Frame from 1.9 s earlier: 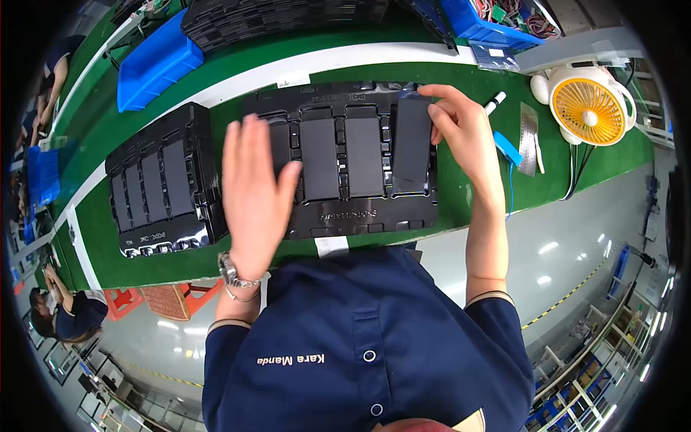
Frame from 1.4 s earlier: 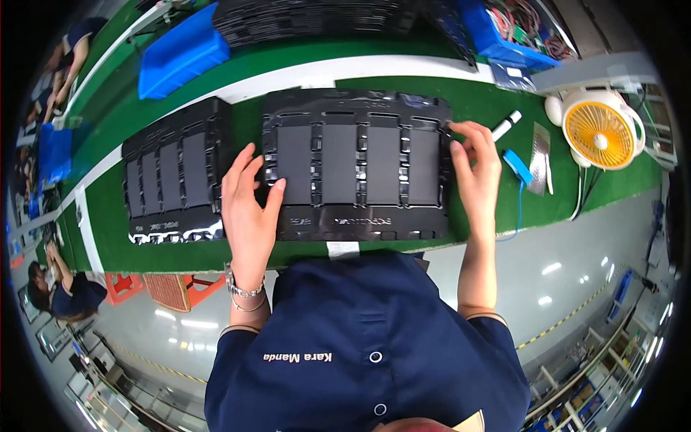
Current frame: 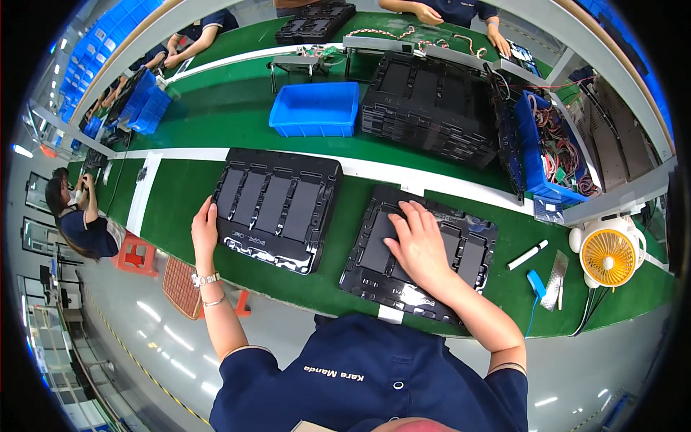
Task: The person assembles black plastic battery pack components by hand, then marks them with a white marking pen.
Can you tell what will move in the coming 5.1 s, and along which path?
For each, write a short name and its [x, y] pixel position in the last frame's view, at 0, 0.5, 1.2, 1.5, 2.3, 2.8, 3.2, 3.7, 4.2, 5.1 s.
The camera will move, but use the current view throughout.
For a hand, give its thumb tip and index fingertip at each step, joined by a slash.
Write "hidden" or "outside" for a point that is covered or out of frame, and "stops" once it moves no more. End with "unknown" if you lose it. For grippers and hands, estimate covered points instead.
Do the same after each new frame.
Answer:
flat black battery pack: [378, 242] [378, 242] [401, 242] [405, 238] [406, 240] [406, 241] [411, 268] [377, 256] [383, 233] [383, 233]
flat black battery pack: [413, 247] [413, 247] [413, 247] [413, 247] [413, 247] [413, 247] [413, 247] [413, 247] [402, 257] [398, 245]
left hand: [212, 206]/[209, 198] [241, 214]/[237, 195] [400, 259]/[396, 236] [409, 270]/[399, 231] [411, 272]/[396, 231] [409, 272]/[403, 238] [416, 278]/[436, 295] [362, 277]/[362, 242] [407, 281]/[401, 259] [406, 271]/[391, 241]
right hand: [391, 241]/[396, 217] [382, 255]/[387, 224] [428, 249]/[426, 242] [421, 265]/[419, 266] [417, 269]/[415, 270] [423, 270]/[420, 264] [429, 252]/[437, 264] [421, 244]/[426, 231] [423, 249]/[427, 235] [415, 263]/[413, 264]

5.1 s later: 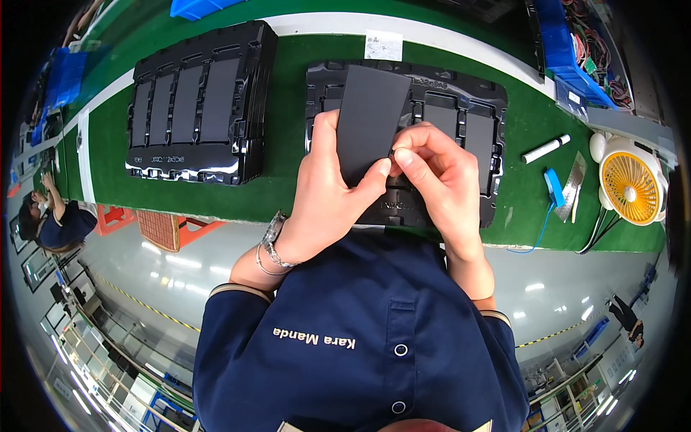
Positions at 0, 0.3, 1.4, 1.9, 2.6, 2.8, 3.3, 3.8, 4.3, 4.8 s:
flat black battery pack: [369, 124] [370, 126] [391, 141] hidden hidden hidden hidden [409, 129] stops
flat black battery pack: [439, 118] [439, 118] [447, 149] [382, 120] [386, 120] [387, 120] [393, 124] [424, 177] [441, 144] [452, 124]
flat black battery pack: [478, 144] [478, 144] [478, 144] [478, 144] [478, 144] [478, 144] [478, 144] [478, 150] [477, 153] [475, 185]
left hand: [383, 163]/[356, 119] [381, 158]/[352, 116] [367, 176]/[360, 125] [400, 160]/[390, 126] [401, 160]/[387, 122] [401, 162]/[385, 122] [404, 160]/[385, 127] [420, 183]/[430, 218] [423, 193]/[423, 135] [451, 208]/[449, 164]
right hand: [396, 153]/[394, 154] [397, 151]/[396, 152] [460, 122]/[471, 113] [428, 145]/[424, 138] [416, 156]/[411, 152] [415, 156]/[410, 152] [423, 156]/[417, 150] [449, 132]/[450, 142] [483, 127]/[489, 115] [498, 146]/[504, 135]

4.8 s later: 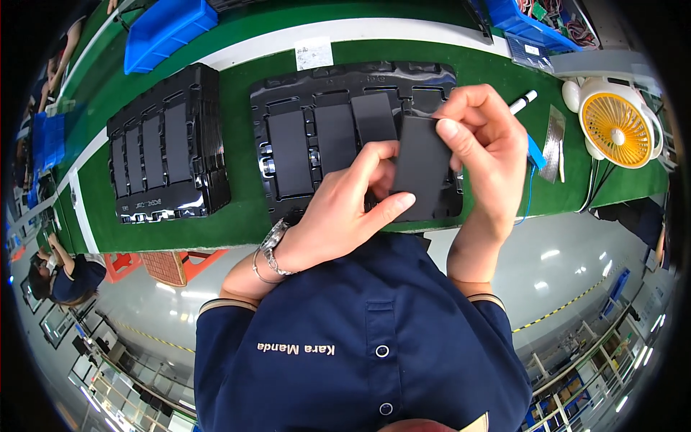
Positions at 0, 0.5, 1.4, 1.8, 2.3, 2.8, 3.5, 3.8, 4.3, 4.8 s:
black plastic battery tray: [356, 143] [356, 143] [356, 143] [356, 143] [356, 143] [356, 143] [354, 142] [221, 130] [169, 150] [171, 147]
flat black battery pack: [290, 152] [290, 152] [290, 152] [290, 152] [290, 152] [290, 152] [291, 155] [169, 147] [117, 167] [117, 167]
flat black battery pack: [336, 136] [336, 136] [336, 136] [336, 136] [336, 136] [341, 141] [346, 145] [206, 135] [134, 160] [134, 160]
flat black battery pack: [375, 123] [375, 123] [375, 123] [375, 123] [375, 123] [375, 123] [394, 141] [251, 119] [153, 152] [153, 152]
flat black battery pack: [421, 167] [348, 123] [349, 129] [377, 170] [420, 134] [426, 141] [436, 139] [305, 98] [177, 142] [177, 142]
left hand: [408, 196]/[398, 152] [372, 163]/[352, 123] [371, 161]/[341, 123] [383, 169]/[399, 204] [392, 158]/[380, 123] [382, 167]/[396, 111] [265, 171]/[241, 135] [137, 181]/[128, 155] [112, 175]/[111, 164] [115, 174]/[115, 162]
right hand: [437, 120]/[444, 107] [389, 151]/[385, 146] [388, 155]/[380, 148] [401, 123]/[412, 135] [449, 105]/[445, 82] [446, 101]/[447, 88] [463, 112]/[466, 97] [474, 109]/[473, 91] [428, 111]/[422, 95] [415, 115]/[409, 100]

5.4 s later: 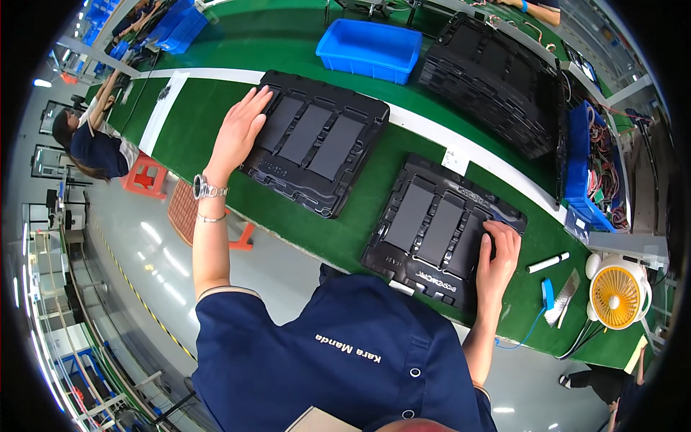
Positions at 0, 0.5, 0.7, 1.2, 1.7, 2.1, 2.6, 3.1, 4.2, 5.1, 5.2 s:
flat black battery pack: [409, 218] [409, 218] [409, 218] [409, 218] [423, 225] [430, 210] [436, 216] [441, 223] [397, 227] hidden hidden
flat black battery pack: [441, 232] [441, 232] [441, 232] [441, 232] [441, 232] [441, 232] [441, 232] [441, 232] [441, 232] [441, 204] [441, 205]
left hand: [262, 115]/[268, 93] [264, 107]/[270, 85] [265, 108]/[271, 87] [366, 206]/[380, 184] [423, 244]/[424, 221] [438, 241]/[435, 209] [441, 246]/[436, 216] [436, 248]/[433, 214] [380, 224]/[394, 213] [435, 233]/[431, 205] [436, 234]/[432, 206]
right hand: [489, 237]/[489, 228] [487, 238]/[487, 229] [486, 238]/[486, 230] [430, 203]/[434, 191] [451, 217]/[454, 206] [452, 239]/[448, 235] [452, 239]/[449, 240] [446, 242]/[446, 244] [451, 221]/[460, 207] [448, 232]/[446, 231] [449, 232]/[446, 232]

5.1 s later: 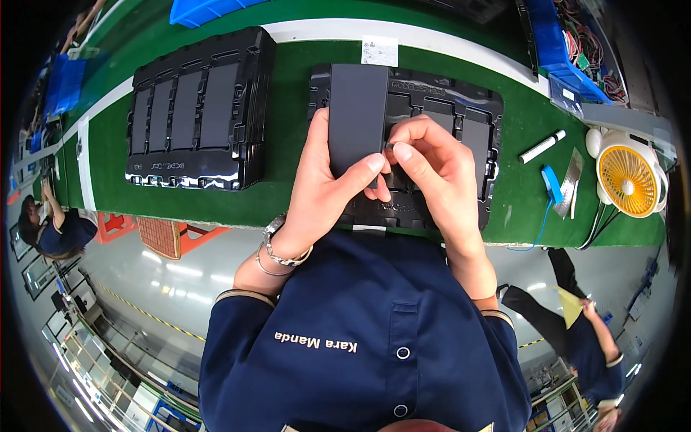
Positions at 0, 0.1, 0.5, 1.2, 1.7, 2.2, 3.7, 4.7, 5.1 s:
flat black battery pack: [357, 122] [358, 122] [361, 123] [365, 126] [395, 162] [388, 144] hidden [401, 129] [401, 129]
flat black battery pack: [438, 119] [438, 119] [438, 119] [438, 119] [438, 119] [438, 119] [389, 126] [427, 161] [437, 148]
left hand: [378, 155]/[361, 120] [379, 157]/[361, 121] [381, 164]/[362, 124] [377, 159]/[370, 130] [401, 170]/[412, 200] [378, 178]/[372, 128] [406, 165]/[387, 124] [413, 163]/[415, 160] [387, 165]/[394, 112]
right hand: [395, 149]/[393, 147] [395, 148]/[392, 148] [394, 152]/[393, 153] [413, 143]/[402, 133] [433, 125]/[432, 136] [438, 143]/[444, 125] [419, 157]/[413, 156] [456, 134]/[446, 107] [464, 118]/[456, 104]

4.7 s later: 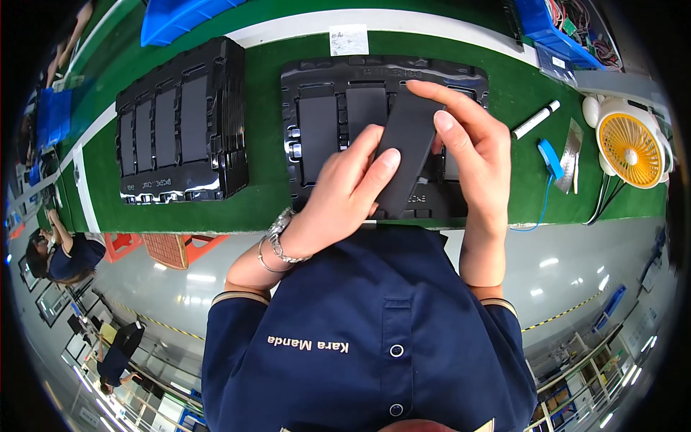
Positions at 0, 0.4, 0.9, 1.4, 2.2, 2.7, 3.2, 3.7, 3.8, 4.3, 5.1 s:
black plastic battery tray: [385, 137] [385, 137] [385, 137] [385, 137] [385, 137] [385, 137] [385, 137] [385, 137] [385, 137] [375, 140] [176, 135]
flat black battery pack: [318, 135] [318, 135] [318, 135] [318, 135] [318, 135] [318, 135] [318, 135] [318, 135] [318, 135] [310, 139] [124, 156]
flat black battery pack: [366, 110] [366, 110] [366, 110] [366, 110] [366, 110] [366, 110] [366, 110] [366, 110] [366, 110] [370, 140] [144, 144]
flat black battery pack: [407, 149] [420, 133] [414, 144] [414, 144] [414, 144] [414, 144] [414, 144] [414, 144] [414, 144] [419, 143] [171, 132]
flat black battery pack: [452, 162] [459, 156] [464, 151] [415, 151] [371, 114] [376, 116] [398, 157] [484, 127] [471, 141] [462, 148] [205, 118]
left hand: [392, 152]/[396, 149] [371, 156]/[370, 102] [402, 202]/[418, 140] [418, 194]/[410, 145] [393, 153]/[376, 116] [389, 151]/[384, 127] [404, 159]/[419, 193] [303, 148]/[276, 114] [294, 154]/[268, 121] [285, 169]/[256, 122] [112, 178]/[113, 163]
right hand: [434, 116]/[419, 90] [446, 98]/[435, 84] [478, 124]/[487, 116] [451, 118]/[451, 104] [408, 140]/[404, 142] [417, 137]/[410, 115] [434, 112]/[433, 111] [512, 110]/[506, 95] [503, 114]/[496, 101] [493, 117]/[486, 109] [438, 106]/[429, 102]

